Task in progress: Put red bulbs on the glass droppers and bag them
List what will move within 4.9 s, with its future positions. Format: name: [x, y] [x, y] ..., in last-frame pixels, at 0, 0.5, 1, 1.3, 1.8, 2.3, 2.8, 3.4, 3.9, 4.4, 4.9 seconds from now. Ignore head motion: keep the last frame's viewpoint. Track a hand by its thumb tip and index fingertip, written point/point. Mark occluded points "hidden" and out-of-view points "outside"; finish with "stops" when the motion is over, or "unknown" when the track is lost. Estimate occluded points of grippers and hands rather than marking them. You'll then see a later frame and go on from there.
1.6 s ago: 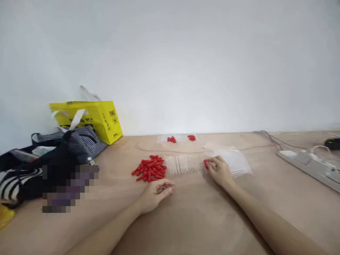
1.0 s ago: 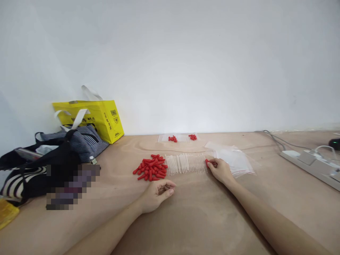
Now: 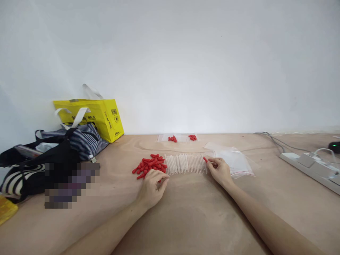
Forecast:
red rubber bulb: [206, 160] [200, 163] [200, 164] [199, 164] [199, 164] [190, 177] [189, 179] [187, 178] [186, 178] [187, 180] [188, 182]
clear glass dropper tube: hidden hidden hidden hidden [162, 155] [172, 182] [176, 182] [176, 178] [175, 178] [176, 179] [177, 182]
left hand: [167, 179]/[169, 180] [170, 163]/[165, 162] [168, 161]/[163, 161] [168, 161]/[164, 161] [160, 156]/[159, 160] [166, 183]/[169, 184] [174, 181]/[173, 185] [172, 178]/[176, 179] [173, 179]/[177, 179] [174, 181]/[179, 180] [175, 183]/[181, 184]
right hand: [209, 163]/[207, 162] [203, 167]/[201, 165] [203, 167]/[201, 166] [202, 167]/[200, 166] [203, 167]/[201, 166] [195, 180]/[187, 177] [189, 179]/[187, 181] [186, 180]/[181, 178] [186, 180]/[181, 180] [183, 182]/[182, 183] [183, 184]/[182, 186]

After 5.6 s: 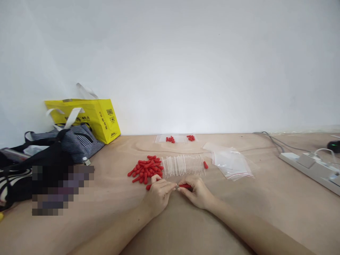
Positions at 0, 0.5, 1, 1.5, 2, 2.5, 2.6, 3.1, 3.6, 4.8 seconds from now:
red rubber bulb: [184, 186] [189, 180] [194, 160] [207, 156] [204, 157] stops
red rubber bulb: [206, 165] [206, 165] [206, 165] [206, 165] [208, 166] [206, 164] [203, 163] [199, 164] [183, 180] [186, 184]
clear glass dropper tube: [175, 186] [177, 182] [185, 175] [211, 165] hidden hidden hidden hidden [212, 168] [212, 168]
clear glass dropper tube: hidden hidden hidden hidden hidden hidden hidden [166, 158] [172, 179] [176, 184]
left hand: [174, 187]/[179, 188] [175, 185]/[177, 182] [176, 185]/[178, 180] [168, 181]/[169, 178] [165, 176]/[165, 171] [170, 161]/[167, 162] [171, 161]/[167, 163] [167, 156]/[166, 159] [170, 182]/[172, 183] [171, 186]/[177, 184]
right hand: [179, 189]/[178, 190] [183, 183]/[183, 180] [188, 168]/[185, 165] [208, 160]/[210, 163] [207, 166]/[209, 167] [205, 164]/[206, 167] [204, 165]/[205, 166] [201, 166]/[203, 167] [184, 182]/[180, 180] [181, 185]/[181, 187]

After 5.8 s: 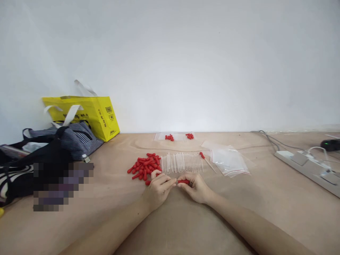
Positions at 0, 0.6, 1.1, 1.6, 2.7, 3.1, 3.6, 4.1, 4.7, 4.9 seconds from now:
red rubber bulb: [183, 182] [189, 174] [187, 166] [202, 147] [205, 154] stops
red rubber bulb: hidden hidden hidden [152, 183] [171, 183] [169, 180] [167, 177] [167, 180] [169, 183] [169, 183]
clear glass dropper tube: [174, 183] [177, 178] [176, 174] [206, 157] hidden hidden [213, 164] stops
clear glass dropper tube: hidden hidden hidden hidden hidden [191, 159] [180, 178] [178, 180] [178, 183] [178, 183]
left hand: [174, 183]/[178, 182] [171, 180]/[173, 180] [172, 178]/[174, 179] [161, 183]/[161, 178] [170, 184]/[175, 183] [170, 182]/[173, 182] [169, 180]/[171, 177] [170, 180]/[170, 181] [170, 183]/[173, 185] [170, 183]/[173, 184]
right hand: [179, 185]/[177, 187] [185, 176]/[184, 177] [181, 175]/[182, 171] [203, 155]/[201, 155] [201, 162]/[202, 169] [195, 164]/[194, 165] [188, 181]/[179, 178] [186, 183]/[181, 185] [192, 185]/[181, 184] [191, 185]/[181, 183]

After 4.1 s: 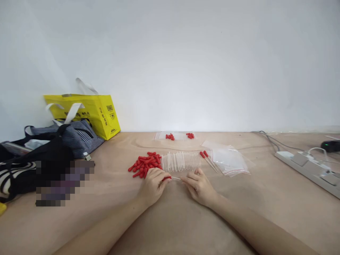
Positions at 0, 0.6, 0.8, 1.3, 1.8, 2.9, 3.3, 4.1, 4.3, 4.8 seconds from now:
red rubber bulb: [167, 178] [169, 181] [169, 181] [170, 180] [171, 181] [173, 181] [172, 178] [202, 152] stops
clear glass dropper tube: [178, 178] [178, 181] [178, 181] [178, 182] [179, 182] [180, 181] [182, 177] [206, 161] stops
left hand: [170, 178]/[171, 179] [170, 181]/[173, 183] [171, 181]/[173, 183] [171, 181]/[174, 183] [173, 183]/[176, 186] [174, 181]/[176, 183] [173, 180]/[173, 173] [159, 174]/[160, 171] [154, 173]/[160, 173] [156, 172]/[159, 175]
right hand: [186, 182]/[181, 183] [192, 184]/[181, 183] [191, 183]/[181, 181] [187, 184]/[182, 187] [186, 183]/[180, 184] [186, 181]/[183, 183] [186, 176]/[185, 178] [203, 158]/[204, 160] [202, 158]/[204, 161] [203, 157]/[204, 158]

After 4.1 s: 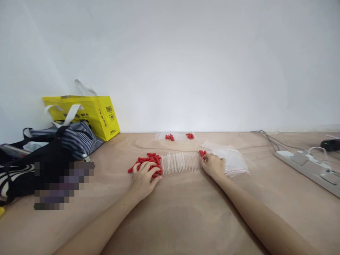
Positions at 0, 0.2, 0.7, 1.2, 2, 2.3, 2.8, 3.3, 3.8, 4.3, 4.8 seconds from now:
red rubber bulb: hidden hidden hidden [169, 176] [171, 182] [172, 184] [172, 184] [172, 178] [171, 185] [193, 151] [201, 154]
clear glass dropper tube: hidden hidden hidden [180, 175] [179, 182] [180, 184] [179, 184] [182, 179] [180, 185] [200, 159] hidden
left hand: [159, 176]/[160, 173] [153, 174]/[160, 175] [156, 174]/[159, 176] [169, 179]/[173, 177] [170, 181]/[173, 184] [172, 183]/[174, 187] [173, 184]/[174, 187] [171, 181]/[173, 176] [173, 185]/[174, 188] [161, 175]/[161, 164] [157, 175]/[158, 167]
right hand: [203, 158]/[204, 160] [202, 159]/[204, 162] [203, 157]/[204, 159] [192, 181]/[182, 175] [193, 185]/[182, 185] [193, 185]/[184, 186] [186, 185]/[182, 188] [187, 181]/[184, 182] [185, 184]/[182, 187] [201, 161]/[199, 162] [207, 160]/[210, 160]

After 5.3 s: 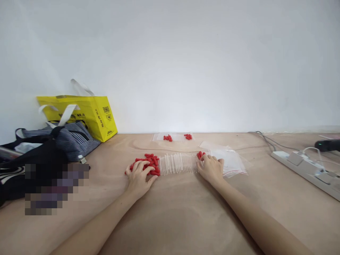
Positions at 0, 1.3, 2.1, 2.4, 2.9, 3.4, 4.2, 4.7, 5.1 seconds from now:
red rubber bulb: hidden [166, 177] [166, 183] [167, 185] [168, 189] [168, 185] [197, 154] stops
clear glass dropper tube: hidden [179, 177] [175, 183] [177, 185] [178, 189] [177, 185] [201, 162] hidden hidden
left hand: [155, 175]/[154, 171] [164, 179]/[169, 178] [168, 183]/[169, 186] [169, 186]/[169, 189] [171, 190]/[172, 192] [170, 185]/[171, 188] [158, 179]/[157, 171] [154, 171]/[156, 171] [155, 170]/[157, 171]
right hand: [199, 161]/[202, 161] [188, 182]/[181, 182] [187, 185]/[179, 187] [190, 185]/[181, 187] [185, 189]/[182, 192] [182, 186]/[179, 188] [200, 160]/[201, 162] stops

